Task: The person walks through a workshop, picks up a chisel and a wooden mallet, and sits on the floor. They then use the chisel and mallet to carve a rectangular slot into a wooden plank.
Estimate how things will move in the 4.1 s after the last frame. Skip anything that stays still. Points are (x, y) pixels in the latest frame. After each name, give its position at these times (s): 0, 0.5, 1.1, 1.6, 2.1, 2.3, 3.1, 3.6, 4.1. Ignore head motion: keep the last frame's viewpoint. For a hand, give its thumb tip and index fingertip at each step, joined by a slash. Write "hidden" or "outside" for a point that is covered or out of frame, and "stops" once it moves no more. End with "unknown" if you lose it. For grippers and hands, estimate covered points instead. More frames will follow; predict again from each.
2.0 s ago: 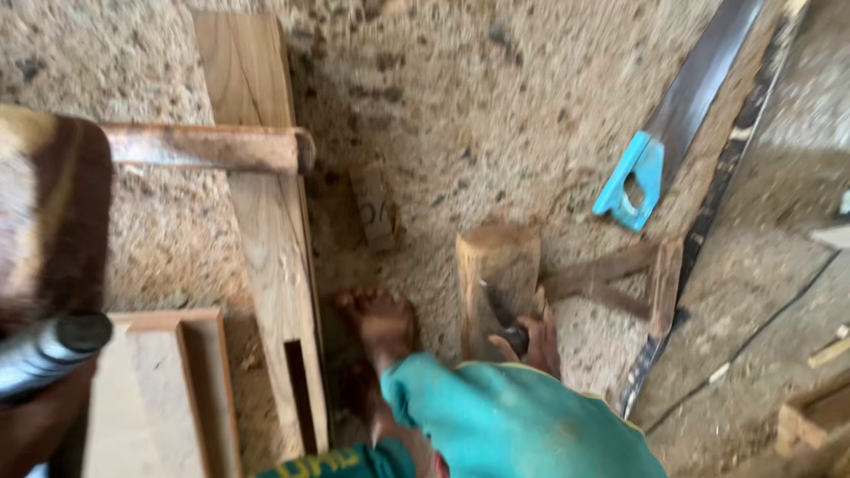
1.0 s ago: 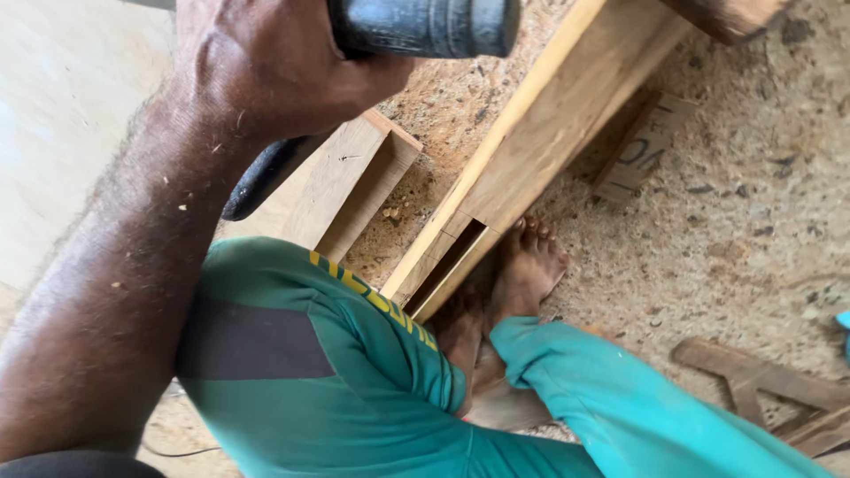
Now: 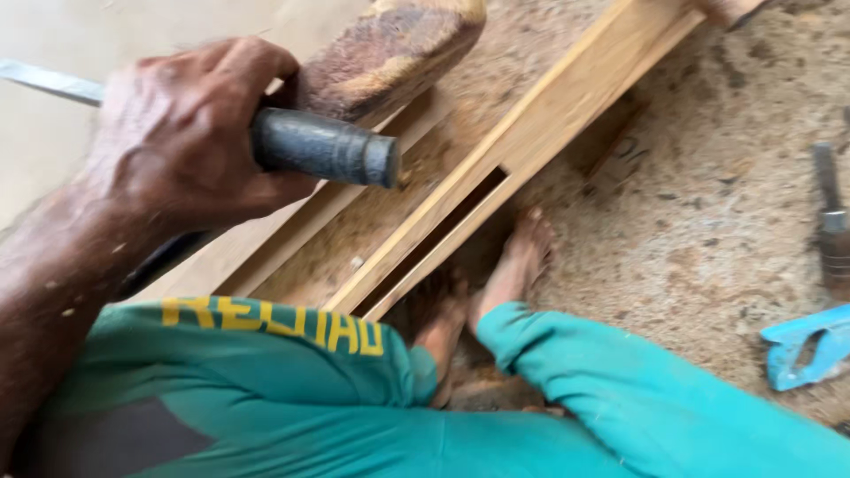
black-handled chisel: (259, 135) (148, 359) outside (513, 462) outside (462, 352) (386, 335) (404, 303) (404, 318)
wooden mallet: (312, 106) (238, 214) outside (582, 383) (553, 380) (515, 357) (501, 336) stops
left hand: (305, 170)/(286, 90) (259, 351)/(157, 320) outside outside/(549, 438) unknown
right hand: (429, 244)/(461, 209) (436, 358)/(469, 273) outside outside/(483, 446) outside/(522, 452) (494, 430)/(491, 410) (606, 214)/(686, 167) unknown

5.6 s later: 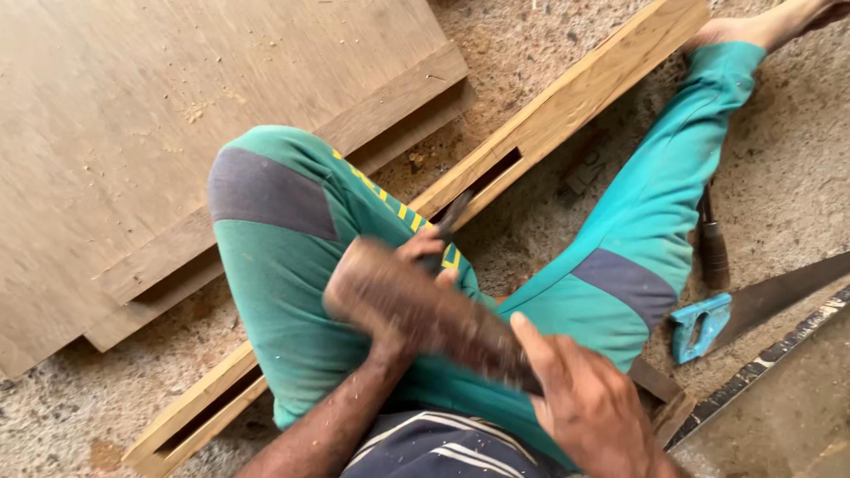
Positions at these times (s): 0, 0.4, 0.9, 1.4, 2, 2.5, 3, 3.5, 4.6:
black-handled chisel: (438, 239) (414, 267) (430, 266) (429, 277) (408, 281) (396, 262) (396, 261) (389, 268) (385, 274)
wooden mallet: (438, 319) (388, 413) (414, 367) (420, 458) (355, 456) (344, 358) (385, 331) (306, 451) (311, 360)
left hand: (452, 269)/(440, 252) (439, 283)/(426, 274) (445, 281)/(433, 271) (444, 289)/(435, 279) (420, 291)/(411, 283) (419, 271)/(407, 262) (417, 270)/(406, 259) (408, 276)/(399, 269) (412, 276)/(396, 265)
right hand: (542, 400)/(524, 326) (517, 419)/(516, 378) (525, 438)/(505, 359) (604, 468)/(609, 422) (532, 420)/(509, 386) (480, 393)/(441, 343) (510, 382)/(459, 320) (492, 441)/(465, 390) (458, 439)/(425, 365)

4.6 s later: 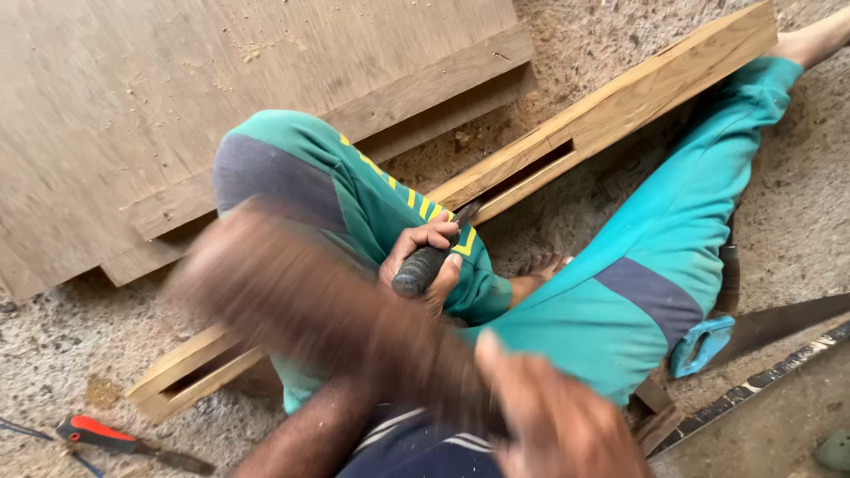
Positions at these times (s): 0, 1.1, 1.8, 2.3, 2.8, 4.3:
black-handled chisel: (436, 250) (453, 255) (437, 263) (436, 269) (462, 244) (524, 204)
wooden mallet: (352, 325) (419, 336) (405, 360) (382, 395) (465, 347) (515, 313)
left hand: (461, 256)/(448, 242) (484, 268)/(472, 248) (459, 275)/(446, 265) (458, 289)/(450, 273) (463, 273)/(454, 258) (537, 225)/(531, 209)
right hand: (506, 419)/(498, 340) (543, 407)/(521, 338) (533, 428)/(513, 366) (515, 450)/(501, 388) (512, 458)/(559, 394) (507, 275)/(566, 221)

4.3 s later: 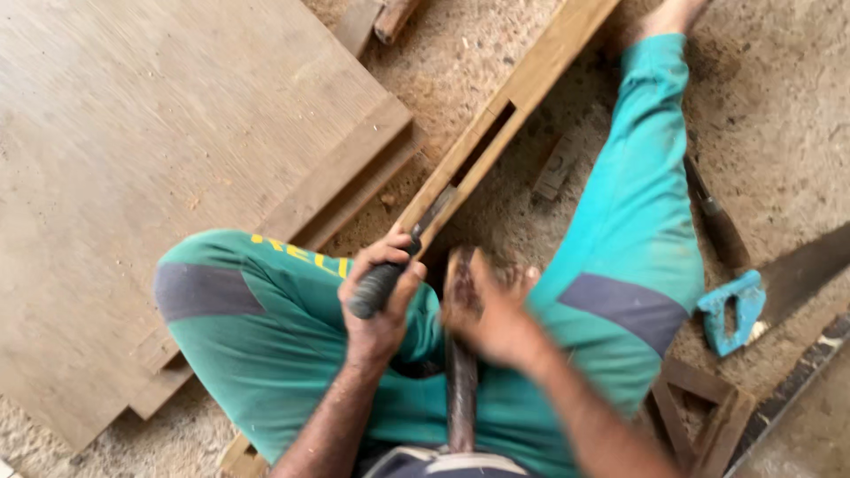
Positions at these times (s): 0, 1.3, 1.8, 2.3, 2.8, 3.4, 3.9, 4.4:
black-handled chisel: (398, 256) (410, 260) (397, 262) (413, 258) (372, 285) (391, 277) (384, 288) (393, 285)
wooden mallet: (462, 352) (357, 434) (346, 412) (350, 364) (326, 423) (315, 446) (308, 444) (326, 403)
left hand: (420, 270)/(405, 259) (433, 266)/(419, 256) (418, 270)/(404, 259) (429, 258)/(414, 249) (398, 282)/(383, 273) (411, 281)/(397, 268) (400, 299)/(387, 281) (407, 300)/(398, 287)
right hand: (441, 318)/(484, 249) (484, 379)/(442, 353) (474, 405)/(449, 375) (501, 375)/(442, 335) (469, 421)/(425, 379) (469, 396)/(412, 359) (451, 437)/(427, 398) (484, 413)/(439, 372)

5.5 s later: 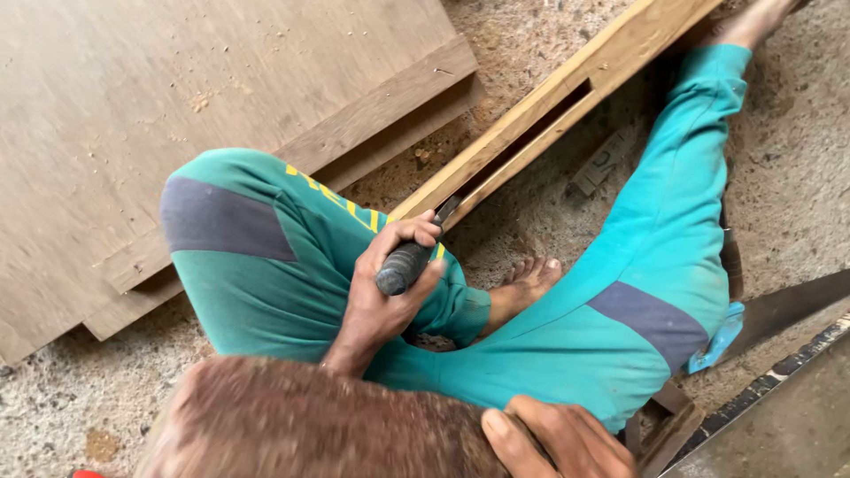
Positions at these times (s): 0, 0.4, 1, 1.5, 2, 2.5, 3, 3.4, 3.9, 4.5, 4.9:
black-handled chisel: (417, 247) (421, 243) (415, 254) (463, 219) (442, 251) (436, 265) (422, 265) (419, 266) (428, 271) (455, 213) (410, 239)
wooden mallet: (339, 428) (364, 347) (376, 334) (450, 309) (435, 347) (429, 369) (396, 379) (379, 413) (386, 442) (430, 293) (324, 418)
left hand: (434, 266)/(429, 243) (431, 266)/(429, 248) (442, 263)/(427, 251) (471, 260)/(460, 232) (455, 274)/(445, 264) (443, 293)/(439, 282) (433, 293)/(428, 273) (433, 294)/(433, 271) (436, 292)/(437, 266) (462, 254)/(456, 226) (416, 267)/(413, 241)
right hand: (503, 435)/(491, 408) (513, 418)/(487, 361) (506, 386)/(483, 330) (550, 375)/(526, 304) (541, 392)/(512, 344) (527, 402)/(502, 369) (526, 413)/(501, 370) (525, 423)/(503, 396) (528, 441)/(512, 414) (511, 384)/(511, 303) (482, 422)/(470, 382)

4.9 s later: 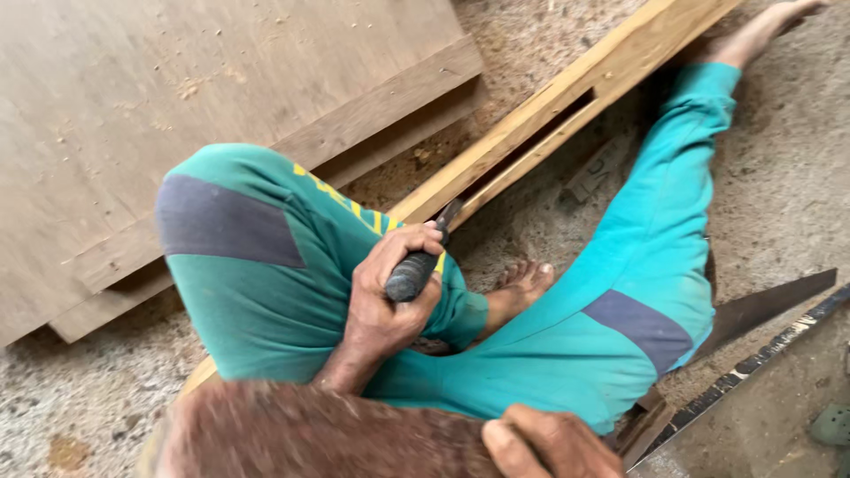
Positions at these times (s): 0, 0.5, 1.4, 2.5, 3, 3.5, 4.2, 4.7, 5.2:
black-handled chisel: (424, 252) (424, 259) (443, 243) (437, 239) (448, 247) (448, 240) (457, 232) (453, 232) (468, 247)
wooden mallet: (339, 438) (339, 431) (380, 391) (382, 416) (378, 406) (392, 423) (367, 411) (422, 370) (405, 450)
left hand: (429, 281)/(428, 254) (434, 286)/(437, 261) (456, 271)/(446, 243) (449, 264)/(446, 246) (459, 272)/(456, 248) (459, 266)/(456, 247) (478, 257)/(475, 235) (474, 247)/(469, 233) (486, 264)/(483, 248)
right hand: (498, 441)/(490, 402) (509, 435)/(493, 389) (513, 418)/(512, 357) (522, 405)/(510, 354) (515, 441)/(522, 395) (537, 402)/(534, 349) (540, 427)/(538, 388) (534, 389)/(532, 354) (538, 458)/(540, 431)

